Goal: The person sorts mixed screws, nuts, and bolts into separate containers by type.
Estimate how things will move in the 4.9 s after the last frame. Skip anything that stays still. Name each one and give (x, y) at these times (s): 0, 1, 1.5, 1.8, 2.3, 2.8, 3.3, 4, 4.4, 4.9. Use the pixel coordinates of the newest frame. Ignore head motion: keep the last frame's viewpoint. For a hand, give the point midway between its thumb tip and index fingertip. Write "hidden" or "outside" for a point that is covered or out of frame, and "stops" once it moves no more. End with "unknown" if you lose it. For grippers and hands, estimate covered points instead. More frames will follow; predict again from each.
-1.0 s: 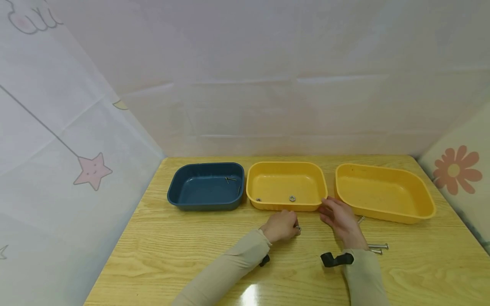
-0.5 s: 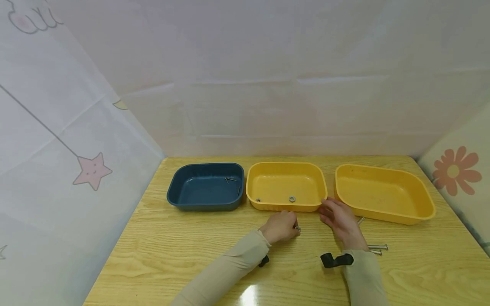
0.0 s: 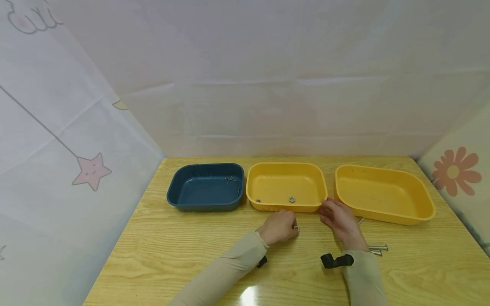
silver hex nut: (296, 228) (290, 220) (286, 212) (284, 207) (282, 199) (281, 196) (281, 196) hidden hidden hidden
left hand: (287, 234) (284, 223) (281, 214) (278, 210) (275, 202) (276, 199) (276, 196) (276, 196) (276, 196) (283, 198)

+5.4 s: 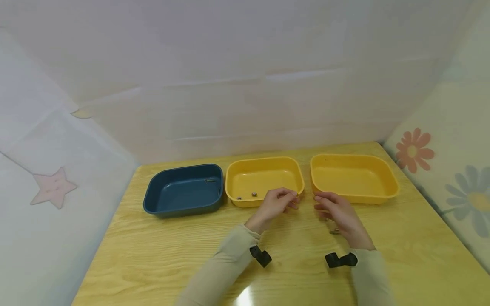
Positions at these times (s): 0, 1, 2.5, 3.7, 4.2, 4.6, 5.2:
long silver bolt: (352, 229) (352, 229) (349, 225) (352, 219) (355, 217) (357, 205) (351, 197)
left hand: (292, 195) (313, 192) stops
right hand: (311, 194) (353, 226) (351, 230) (353, 226) (356, 223) (359, 212) (352, 201)

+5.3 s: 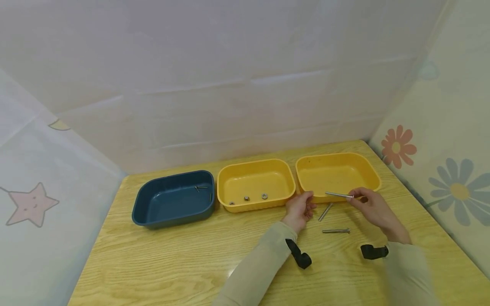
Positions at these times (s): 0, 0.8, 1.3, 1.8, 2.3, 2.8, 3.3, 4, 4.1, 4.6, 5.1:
long silver bolt: (340, 196) (330, 194) (328, 194) (325, 195) (310, 175) stops
right hand: (342, 197) (332, 195) (329, 194) (327, 193) (336, 189) (345, 193) (343, 206) (337, 231) stops

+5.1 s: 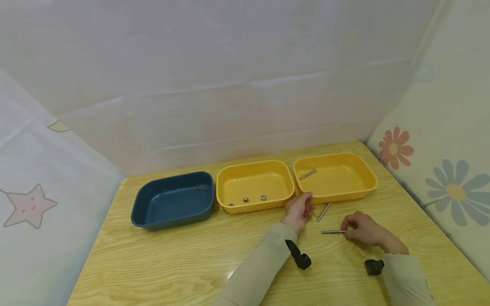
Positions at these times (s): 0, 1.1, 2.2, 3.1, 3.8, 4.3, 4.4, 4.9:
long silver bolt: (334, 232) (336, 231) (342, 207) (336, 195) (331, 194) (332, 194) (334, 194) (314, 181)
right hand: (336, 234) (339, 232) (345, 208) (338, 196) (331, 195) (329, 194) (330, 192) (334, 188)

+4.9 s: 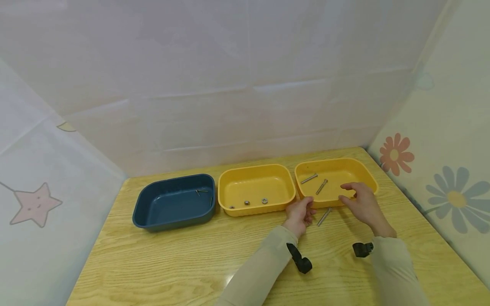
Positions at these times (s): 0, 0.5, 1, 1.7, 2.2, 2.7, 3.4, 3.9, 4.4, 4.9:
long silver bolt: (325, 217) (325, 217) (325, 217) (324, 217) (329, 220) (336, 227) (337, 229) (335, 227) (336, 222) (337, 217)
right hand: (335, 192) (336, 194) (329, 212) (321, 216) (328, 220) (339, 230) (340, 232) (338, 230) (339, 224) (340, 219)

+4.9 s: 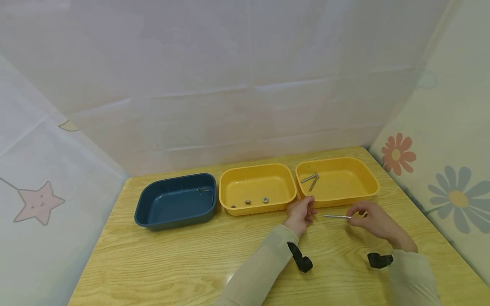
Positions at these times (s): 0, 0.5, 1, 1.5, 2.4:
long silver bolt: (338, 217) (339, 206) (337, 199) (335, 196) (331, 198)
right hand: (341, 219) (341, 209) (339, 202) (337, 199) (331, 198)

